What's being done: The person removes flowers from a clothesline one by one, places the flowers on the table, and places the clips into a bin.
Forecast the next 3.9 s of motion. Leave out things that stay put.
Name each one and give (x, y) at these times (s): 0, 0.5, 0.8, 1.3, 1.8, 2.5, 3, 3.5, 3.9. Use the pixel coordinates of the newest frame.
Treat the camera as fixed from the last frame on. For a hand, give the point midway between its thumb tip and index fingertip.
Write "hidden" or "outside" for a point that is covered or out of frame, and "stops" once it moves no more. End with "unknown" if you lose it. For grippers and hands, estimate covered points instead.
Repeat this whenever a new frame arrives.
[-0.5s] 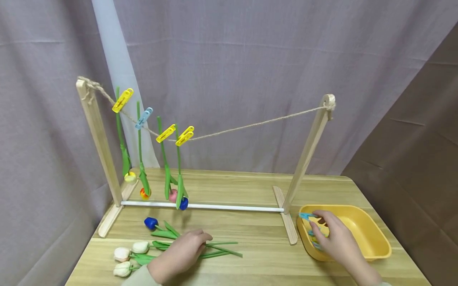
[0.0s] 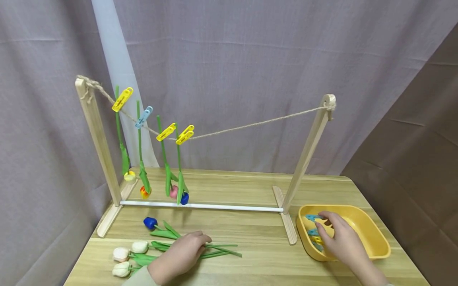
white tulip: (175, 247) (176, 248) (175, 249) (167, 263) stops
turquoise clothespin: (312, 218) (316, 217) (314, 233) hidden hidden hidden hidden hidden hidden
left hand: (216, 243) (215, 245) (217, 245) (220, 245) (218, 240) (207, 221) (205, 208) (195, 177) (191, 161)
right hand: (324, 219) (326, 219) (324, 218) (313, 215) (304, 210) (276, 193) (255, 178) (235, 163) (214, 146)

